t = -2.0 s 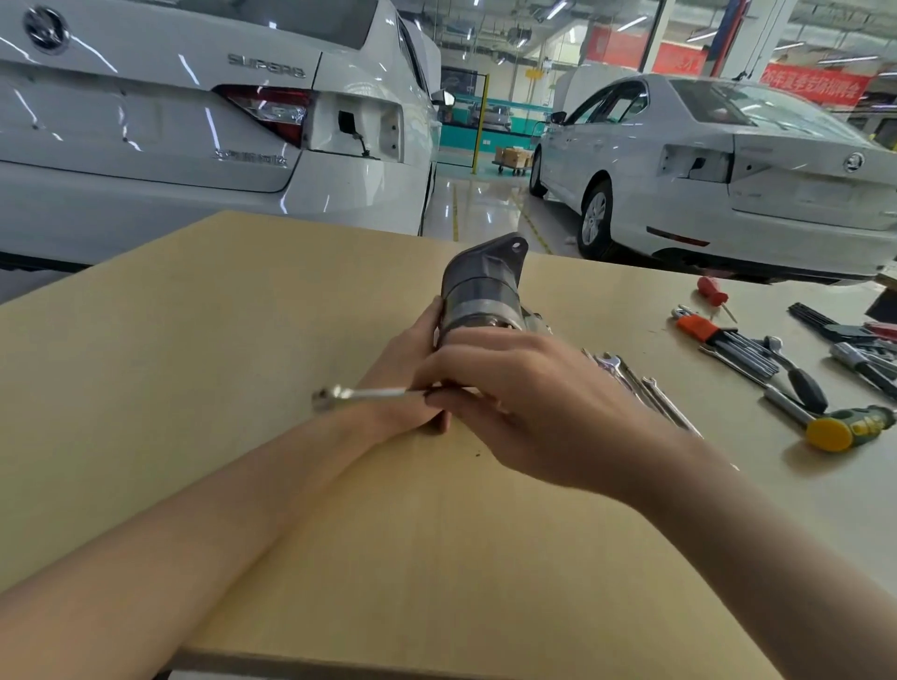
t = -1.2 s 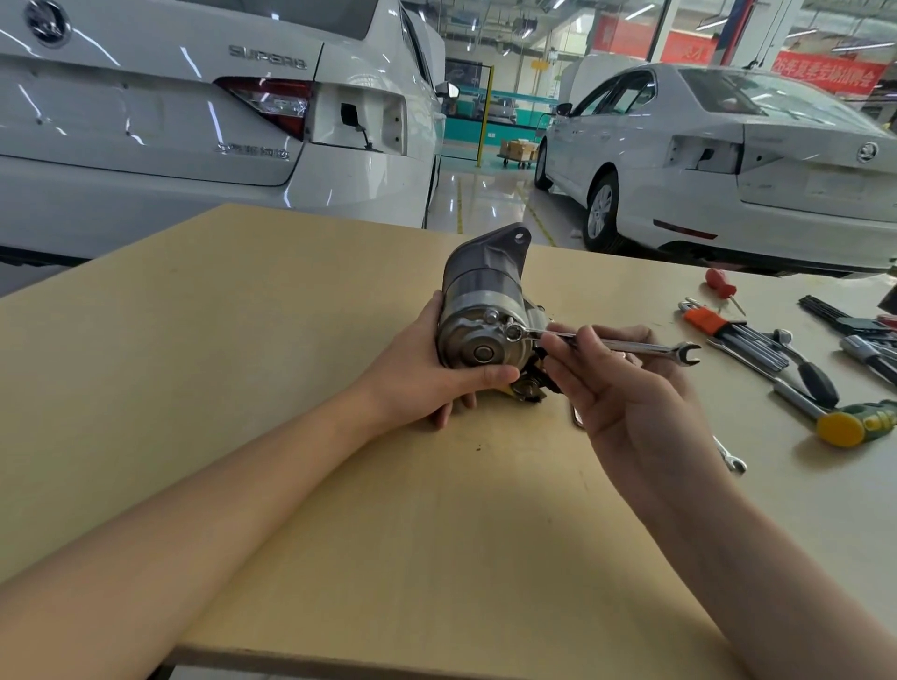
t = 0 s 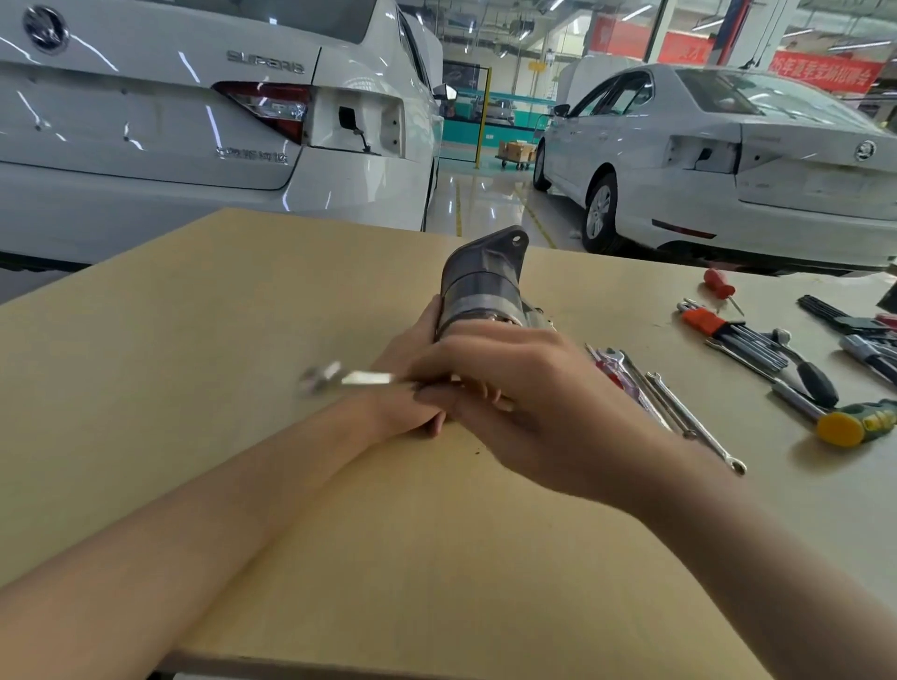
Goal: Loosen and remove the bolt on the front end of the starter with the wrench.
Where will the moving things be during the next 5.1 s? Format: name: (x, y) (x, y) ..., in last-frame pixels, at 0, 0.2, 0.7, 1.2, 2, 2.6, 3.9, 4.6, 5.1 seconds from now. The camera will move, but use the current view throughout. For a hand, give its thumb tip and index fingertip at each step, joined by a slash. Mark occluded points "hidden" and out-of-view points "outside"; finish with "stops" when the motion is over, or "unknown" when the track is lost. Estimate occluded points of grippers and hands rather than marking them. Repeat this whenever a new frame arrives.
starter motor: (484, 297) (486, 315) (486, 317) (478, 319) (486, 316) stops
silver combination wrench: (392, 379) (597, 357) (590, 363) (482, 249) (595, 361) (612, 293) (616, 323) (601, 347) (600, 361)
left hand: (450, 392)/(463, 369) (516, 381)/(481, 311) (516, 378)/(483, 307) (518, 376)/(488, 323) (515, 376)/(481, 309) stops
right hand: (430, 372)/(415, 367) (558, 358)/(556, 362) (572, 357)/(579, 351) (489, 284)/(470, 257) (570, 353)/(570, 344) (553, 310)/(566, 300) (549, 326)/(564, 322) (540, 366)/(540, 353) (560, 352)/(560, 341)

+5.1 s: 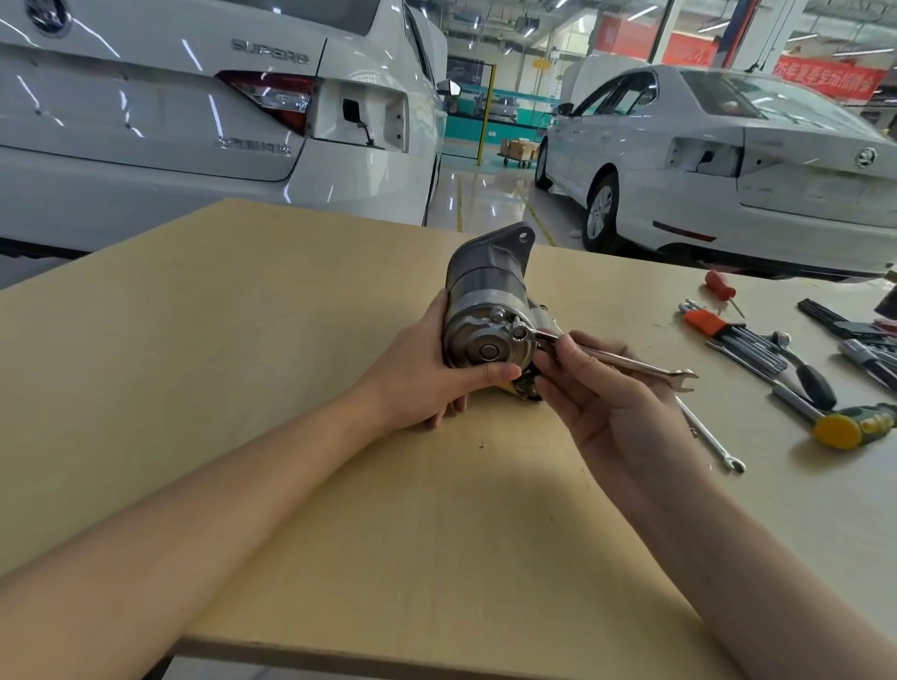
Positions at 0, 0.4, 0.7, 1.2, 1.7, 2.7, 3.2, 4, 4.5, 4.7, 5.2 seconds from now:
silver combination wrench: (605, 356) (470, 266) (450, 328) (607, 356) (576, 258) (613, 357) (615, 278) (592, 394) hidden hidden hidden
left hand: (524, 369)/(487, 300) (523, 369)/(486, 313) (502, 373)/(487, 328) (521, 369)/(483, 303) (519, 369)/(485, 302) (518, 369)/(485, 299) (522, 368)/(486, 298) (516, 375)/(500, 274) (496, 353)/(500, 266) (493, 355)/(506, 263) (506, 354)/(502, 271)
right hand: (566, 346)/(566, 336) (496, 304)/(470, 276) (491, 359)/(481, 353) (561, 344)/(572, 337) (523, 305)/(523, 269) (562, 348)/(579, 350) (535, 313)/(555, 292) (604, 422)/(593, 383) (522, 311)/(475, 360) (518, 318)/(478, 327) (509, 307)/(510, 351)

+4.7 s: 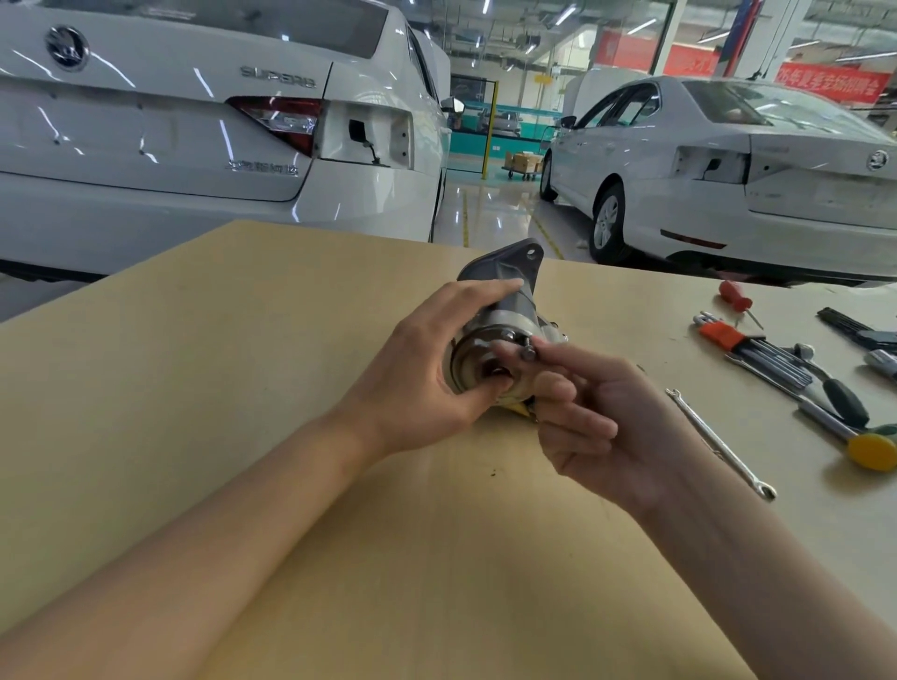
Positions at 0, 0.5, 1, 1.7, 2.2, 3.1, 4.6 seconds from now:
left hand: (504, 378)/(516, 284) (517, 377)/(511, 291) (518, 375)/(511, 288) (519, 384)/(478, 283) (516, 389)/(489, 278) (527, 391)/(488, 286) (518, 393)/(485, 289)
right hand: (529, 342)/(488, 352) (520, 330)/(521, 375) (520, 345)/(518, 382) (524, 340)/(569, 394) (523, 342)/(515, 375) (542, 322)/(495, 368) (541, 339)/(534, 385)

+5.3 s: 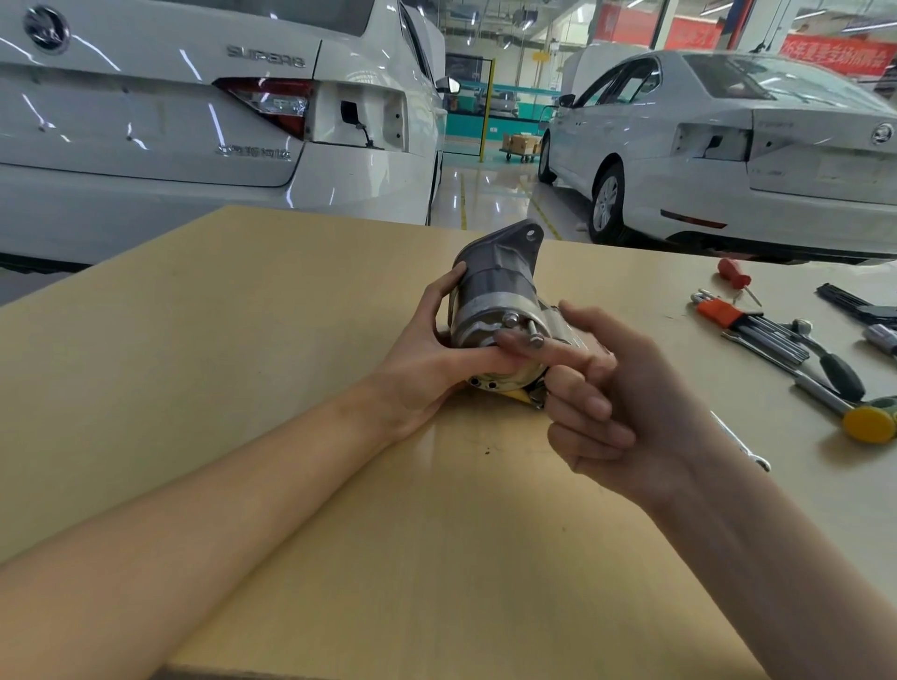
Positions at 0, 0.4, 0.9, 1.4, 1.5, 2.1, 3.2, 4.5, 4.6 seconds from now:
slim silver combination wrench: (737, 440) (737, 440) (737, 440) (737, 440) (737, 440) (737, 440) (737, 440) (707, 333) (680, 275)
long steel bolt: (535, 338) (533, 340) (532, 339) (532, 340) (533, 342) (534, 335) hidden (722, 456) (722, 456)
right hand: (550, 306)/(503, 345) (536, 311)/(525, 360) (535, 315)/(519, 359) (534, 318)/(512, 356) (539, 308)/(502, 354) (509, 343)/(544, 377) (711, 433)/(763, 467) (697, 374)/(695, 385) (664, 322)/(650, 324)

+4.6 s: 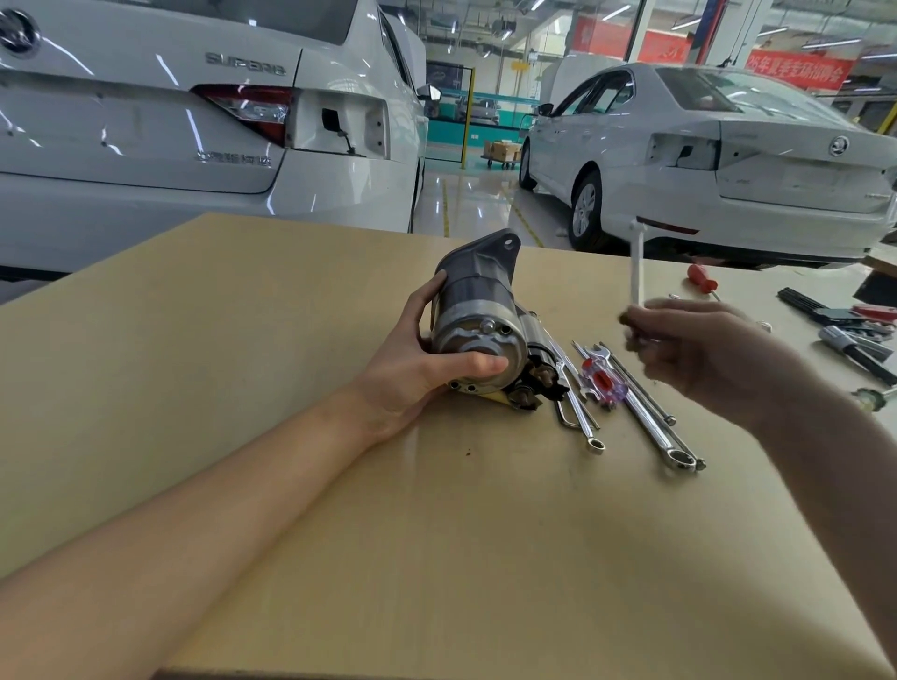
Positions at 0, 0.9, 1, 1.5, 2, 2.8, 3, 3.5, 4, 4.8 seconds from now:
starter motor: (481, 318) (478, 316) (477, 316) (469, 334) (477, 320) (478, 318) (479, 346) (479, 318) stops
slim silver combination wrench: (636, 285) (568, 293) (568, 283) (436, 241) (538, 219) (553, 268) (412, 266) (565, 312) (566, 289) (568, 298)
left hand: (501, 379)/(461, 275) (499, 377)/(460, 272) (500, 377)/(459, 271) (496, 378)/(465, 281) (501, 382)/(460, 276) (495, 374)/(459, 270) (498, 385)/(478, 301) (497, 380)/(461, 274) stops
right hand: (631, 327)/(618, 328) (517, 318)/(515, 310) (508, 315)/(512, 308) (465, 310)/(441, 270) (525, 266)/(521, 261) (509, 301)/(525, 280) (447, 302)/(415, 282) (554, 323)/(554, 311) (532, 306)/(550, 292) (558, 305)/(551, 296)

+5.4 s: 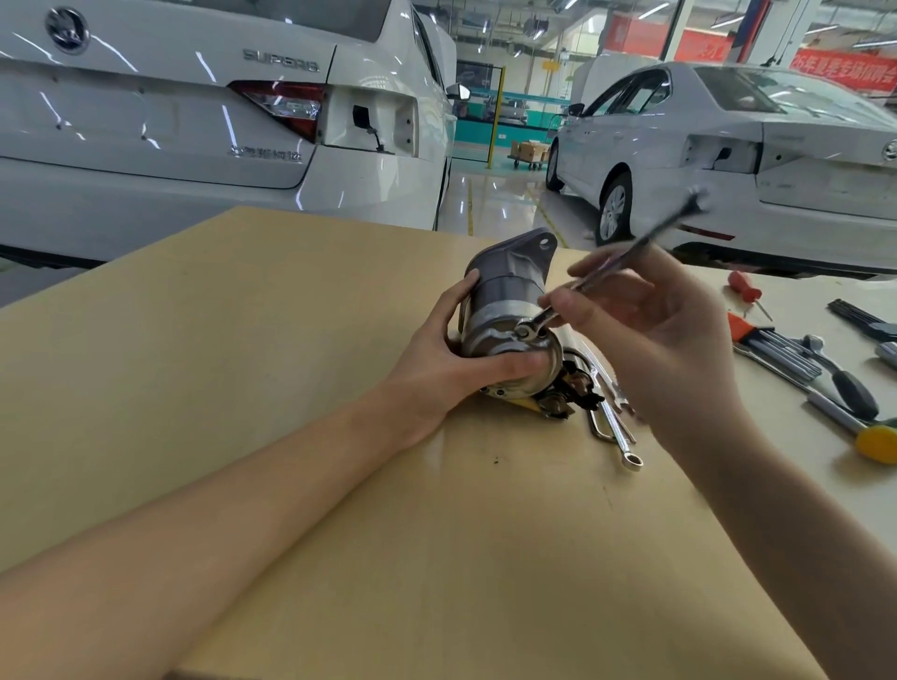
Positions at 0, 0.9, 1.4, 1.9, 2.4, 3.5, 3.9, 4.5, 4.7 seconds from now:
starter motor: (510, 321) (508, 320) (503, 337) (510, 321) (509, 321) (510, 321) (510, 321) (507, 349) (516, 375)
slim silver combination wrench: (612, 265) (615, 299) (446, 277) (620, 263) (614, 292) (627, 271) (626, 269) (449, 261) (418, 323)
left hand: (538, 371)/(493, 269) (537, 374)/(491, 273) (531, 376)/(501, 301) (550, 362)/(493, 271) (552, 370)/(491, 272) (554, 364)/(492, 271) (549, 362)/(491, 269) (551, 370)/(505, 305) (529, 361)/(506, 328)
right hand: (551, 302)/(573, 270) (580, 302)/(586, 296) (483, 304)/(441, 288) (594, 281)/(582, 275) (582, 300)/(586, 289) (599, 283)/(582, 281) (593, 285)/(579, 270) (474, 300)/(434, 270) (456, 336)/(416, 319)

